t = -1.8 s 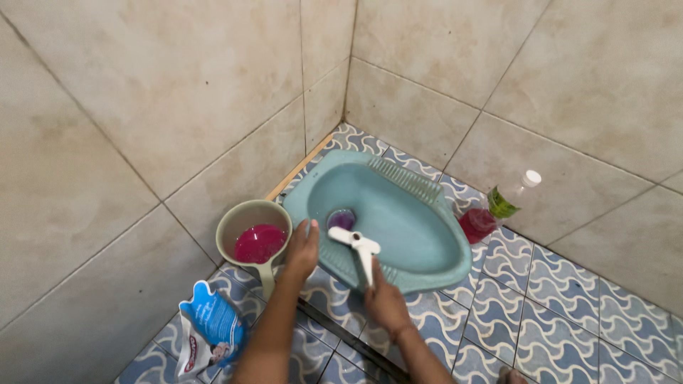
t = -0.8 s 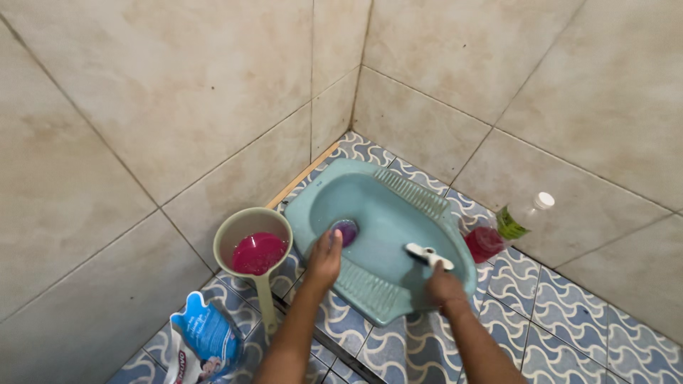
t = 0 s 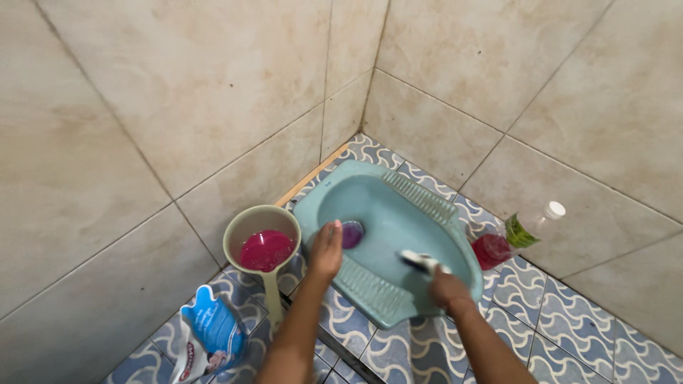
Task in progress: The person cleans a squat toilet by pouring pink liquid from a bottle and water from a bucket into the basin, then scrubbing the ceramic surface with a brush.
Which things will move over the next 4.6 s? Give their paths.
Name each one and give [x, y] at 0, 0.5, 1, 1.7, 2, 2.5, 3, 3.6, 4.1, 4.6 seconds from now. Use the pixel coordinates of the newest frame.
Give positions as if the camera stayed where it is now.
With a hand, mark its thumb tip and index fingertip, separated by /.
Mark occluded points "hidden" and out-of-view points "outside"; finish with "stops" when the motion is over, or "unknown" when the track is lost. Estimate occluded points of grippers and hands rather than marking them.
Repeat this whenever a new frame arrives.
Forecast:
white scrub brush with dark bristles: [425, 263] [403, 269] [402, 252] [424, 264] [422, 260] [423, 261] [396, 271] [412, 251] [418, 253] [444, 230]
pale green plastic water dipper: [263, 242] [267, 238] [312, 199] [398, 221] [402, 222] [403, 215] [368, 205] [272, 220] [273, 226] [264, 224]
left hand: [337, 223]/[334, 223] [292, 266]/[282, 276] [308, 234]/[308, 237] [391, 249]/[383, 242] [395, 252]/[388, 246] [394, 248]/[388, 243] [363, 229]/[358, 235] [270, 235]/[263, 260] [268, 251]/[269, 270] [292, 233]/[256, 229]
right hand: [433, 280]/[436, 269] [412, 288]/[417, 278] [420, 270]/[419, 274] [447, 280]/[442, 287] [444, 276]/[438, 285] [447, 276]/[440, 284] [409, 294]/[414, 282] [419, 269]/[422, 265] [425, 271]/[430, 265] [455, 261]/[448, 241]

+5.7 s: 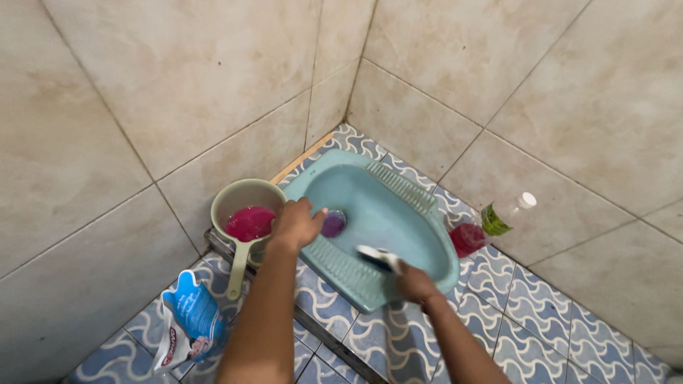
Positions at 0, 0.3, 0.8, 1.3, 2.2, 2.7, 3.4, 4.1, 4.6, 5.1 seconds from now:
white scrub brush with dark bristles: [382, 259] [373, 260] [368, 243] [410, 248] [323, 226] [332, 185] [331, 171] [357, 160] [400, 220] [403, 187]
left hand: [325, 211]/[309, 206] [317, 210]/[302, 205] [340, 203]/[325, 196] [319, 204]/[307, 195] [287, 190]/[279, 189] [287, 191]/[278, 187] [294, 180]/[285, 174] [298, 182]/[289, 177] [299, 180]/[291, 176] [338, 188]/[327, 179]
right hand: [397, 275]/[399, 263] [394, 274]/[396, 260] [389, 254]/[386, 238] [427, 263]/[424, 245] [341, 255]/[344, 233] [342, 211]/[349, 193] [344, 192]/[348, 189] [361, 177]/[366, 170] [414, 245]/[411, 225] [407, 212]/[417, 195]

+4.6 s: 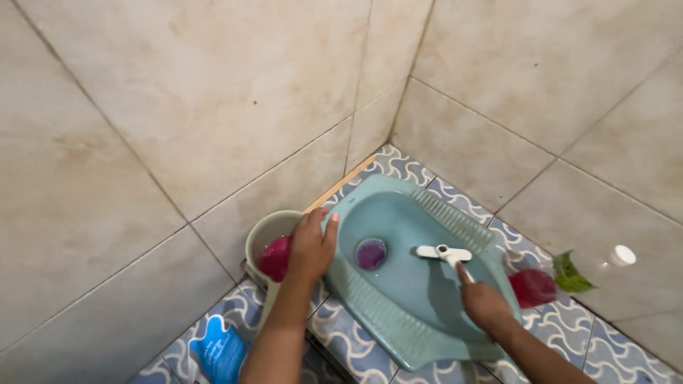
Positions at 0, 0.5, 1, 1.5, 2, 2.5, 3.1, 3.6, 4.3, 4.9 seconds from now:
white scrub brush with dark bristles: [447, 256] [451, 217] [433, 230] [458, 252] [446, 254] [429, 234] [443, 248] [451, 257] [424, 265] [412, 297]
left hand: [334, 217]/[326, 211] [377, 225]/[366, 212] [364, 212]/[352, 202] [358, 218]/[345, 206] [373, 225]/[359, 213] [371, 227]/[357, 214] [367, 220]/[353, 207] [372, 222]/[357, 210] [367, 228]/[355, 217] [346, 217]/[339, 207]
right hand: [464, 288]/[460, 263] [455, 247]/[467, 227] [445, 246]/[450, 235] [482, 301]/[471, 269] [462, 286]/[461, 269] [454, 265]/[437, 245] [463, 274]/[457, 254] [469, 293]/[469, 276] [439, 281]/[441, 284] [433, 308]/[424, 288]

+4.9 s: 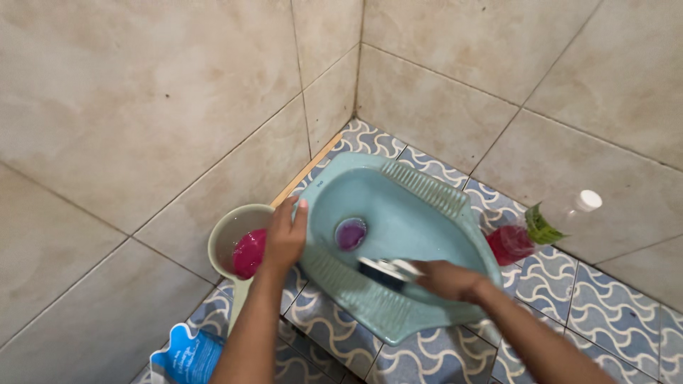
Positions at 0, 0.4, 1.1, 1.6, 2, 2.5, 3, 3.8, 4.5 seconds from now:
white scrub brush with dark bristles: [388, 272] [386, 267] [440, 232] [456, 230] [461, 243] [471, 267] [464, 260] [449, 204] [434, 191]
left hand: [303, 205]/[297, 195] [310, 204]/[306, 195] [337, 207]/[328, 199] [364, 218]/[354, 211] [358, 216]/[349, 211] [349, 214]/[340, 208] [340, 215]/[333, 214] [351, 212]/[347, 207] [354, 216]/[346, 207]
right hand: [409, 279]/[400, 260] [406, 276]/[397, 261] [467, 263]/[453, 238] [490, 266]/[464, 237] [496, 279]/[468, 254] [500, 299]/[470, 271] [495, 285]/[472, 258] [463, 244]/[472, 221] [444, 231]/[452, 208]

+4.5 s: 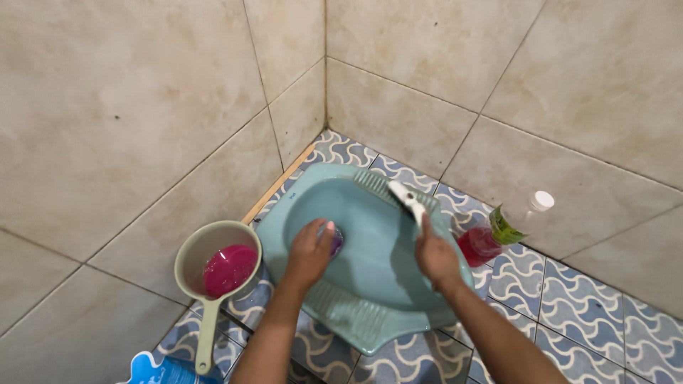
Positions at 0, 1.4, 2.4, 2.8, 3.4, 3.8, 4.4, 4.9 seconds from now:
white scrub brush with dark bristles: [410, 201] [328, 186] [300, 211] [298, 219] [294, 240] [298, 241] [290, 239] [301, 204]
left hand: [330, 227]/[323, 219] [280, 215]/[276, 210] [254, 209]/[251, 201] [250, 207]/[243, 202] [226, 205]/[223, 204] [230, 252]/[213, 259] [247, 242]/[220, 230] [271, 229]/[261, 212]
right hand: [420, 239]/[428, 216] [342, 208]/[349, 191] [326, 237]/[324, 216] [320, 244]/[321, 223] [319, 278]/[319, 249] [323, 276]/[323, 245] [314, 276]/[311, 248] [322, 230]/[327, 206]

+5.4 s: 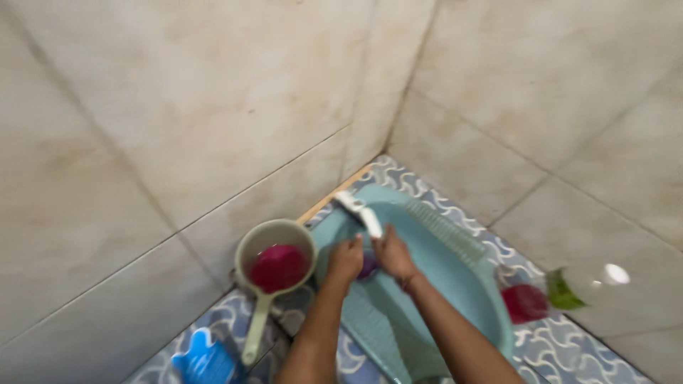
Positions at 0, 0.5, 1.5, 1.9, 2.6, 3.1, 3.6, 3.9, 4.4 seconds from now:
white scrub brush with dark bristles: [360, 213] [428, 272] [437, 260] [410, 255] [440, 233] [452, 239] [433, 269] [435, 268] [396, 304]
pale green plastic water dipper: [275, 259] [275, 259] [275, 259] [275, 259] [359, 217] [368, 215] [326, 214] [315, 217] [318, 219]
left hand: [360, 234]/[360, 244] [424, 279]/[434, 295] [377, 246]/[365, 228] [272, 277]/[217, 272] [344, 244]/[309, 211] [374, 254]/[325, 212] [333, 249]/[279, 221] [326, 248]/[267, 228] [337, 257]/[271, 223]
right hand: [372, 234]/[385, 221] [477, 295]/[470, 285] [444, 283]/[449, 282] [423, 284]/[427, 281] [455, 249]/[463, 251] [460, 274]/[466, 272] [449, 296]/[455, 295] [446, 297]/[452, 297] [427, 329]/[431, 329]

